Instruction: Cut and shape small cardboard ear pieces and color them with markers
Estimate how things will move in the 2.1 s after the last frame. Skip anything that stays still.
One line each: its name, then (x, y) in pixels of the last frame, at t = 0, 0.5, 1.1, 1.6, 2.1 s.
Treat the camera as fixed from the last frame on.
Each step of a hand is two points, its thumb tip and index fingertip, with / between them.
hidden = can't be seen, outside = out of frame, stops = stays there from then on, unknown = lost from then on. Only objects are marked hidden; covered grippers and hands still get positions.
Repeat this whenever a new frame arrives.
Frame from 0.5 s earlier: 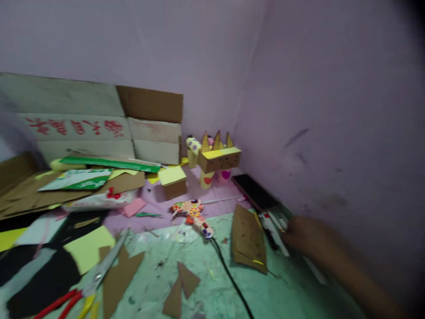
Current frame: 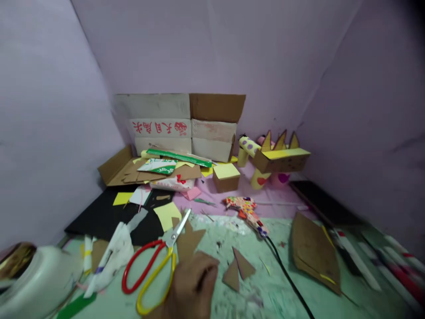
yellow-tipped white marker with red band: hidden (286, 309) (242, 292) (269, 266) (302, 243)
small white marker cap: hidden hidden outside (232, 280) (216, 247)
left hand: (216, 270)/(221, 270) (274, 298)/(268, 275) (227, 248)/(228, 250) (242, 274)/(235, 297) (213, 249)/(217, 251)

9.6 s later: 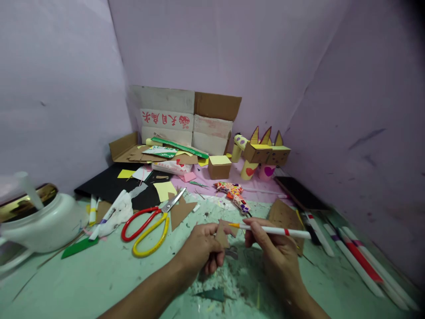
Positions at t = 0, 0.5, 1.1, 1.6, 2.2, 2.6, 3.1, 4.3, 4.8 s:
yellow-tipped white marker with red band: (270, 230) (268, 239) (268, 239) (265, 241) (265, 239) (265, 239) (265, 246) (266, 238) (261, 243)
left hand: (222, 248)/(235, 235) (224, 251)/(235, 231) (225, 254)/(235, 235) (226, 254)/(237, 237) (227, 253)/(238, 238) (227, 253)/(238, 239) (227, 252)/(235, 239) (228, 252)/(234, 243) (230, 251)/(233, 245)
right hand: (251, 224)/(242, 224) (247, 232)/(240, 227) (249, 232)/(240, 229) (246, 235)/(237, 235) (246, 234)/(237, 235) (245, 235)/(237, 233) (244, 238)/(239, 238) (247, 232)/(240, 237) (241, 237)/(236, 245)

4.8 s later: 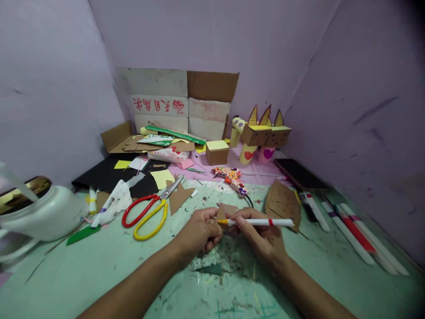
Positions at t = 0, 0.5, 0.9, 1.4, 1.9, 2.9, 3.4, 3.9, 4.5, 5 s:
yellow-tipped white marker with red band: (256, 222) (254, 222) (257, 217) (264, 217) (260, 221) (260, 222) (259, 219) (256, 219) (255, 220) (260, 216)
right hand: (237, 218)/(232, 225) (235, 218)/(231, 227) (238, 213)/(235, 222) (243, 211)/(241, 209) (240, 217)/(236, 214) (241, 218)/(236, 220) (240, 215)/(235, 216) (238, 216)/(233, 217) (236, 217)/(236, 226) (241, 213)/(238, 218)

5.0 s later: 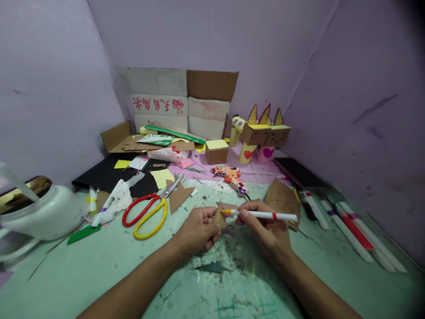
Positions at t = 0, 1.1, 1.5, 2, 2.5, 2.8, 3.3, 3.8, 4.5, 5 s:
right hand: (241, 211)/(238, 217) (242, 210)/(239, 215) (240, 216)/(239, 223) (239, 218)/(240, 227) (239, 217)/(239, 225) (237, 216)/(236, 222) (237, 217)/(237, 226) (240, 214)/(238, 222) (241, 214)/(239, 221) (237, 218)/(236, 226)

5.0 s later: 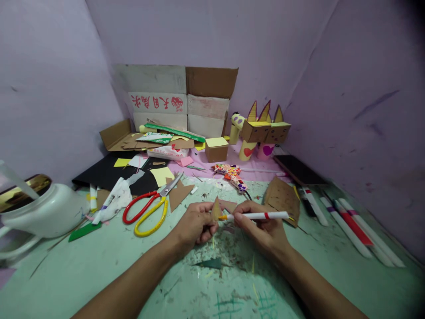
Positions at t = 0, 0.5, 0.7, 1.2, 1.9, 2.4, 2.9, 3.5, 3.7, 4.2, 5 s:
yellow-tipped white marker with red band: (254, 216) (254, 217) (262, 211) (251, 215) (241, 219) (251, 212) (245, 215) (242, 218) stops
small cardboard triangle ear: (216, 211) (217, 211) (217, 211) (221, 214) (214, 224) stops
left hand: (217, 224)/(225, 216) (217, 224)/(225, 216) (217, 222)/(225, 208) (223, 227)/(230, 210) (213, 210)/(213, 211) (210, 212)/(212, 214) stops
right hand: (236, 215)/(235, 223) (236, 214)/(236, 223) (242, 204)/(238, 197) (228, 217)/(238, 209) (221, 227)/(230, 216) (235, 211)/(230, 221) (230, 214)/(225, 219) (227, 217)/(225, 226) (229, 216)/(225, 222) (228, 219)/(223, 224) (227, 220)/(223, 225)

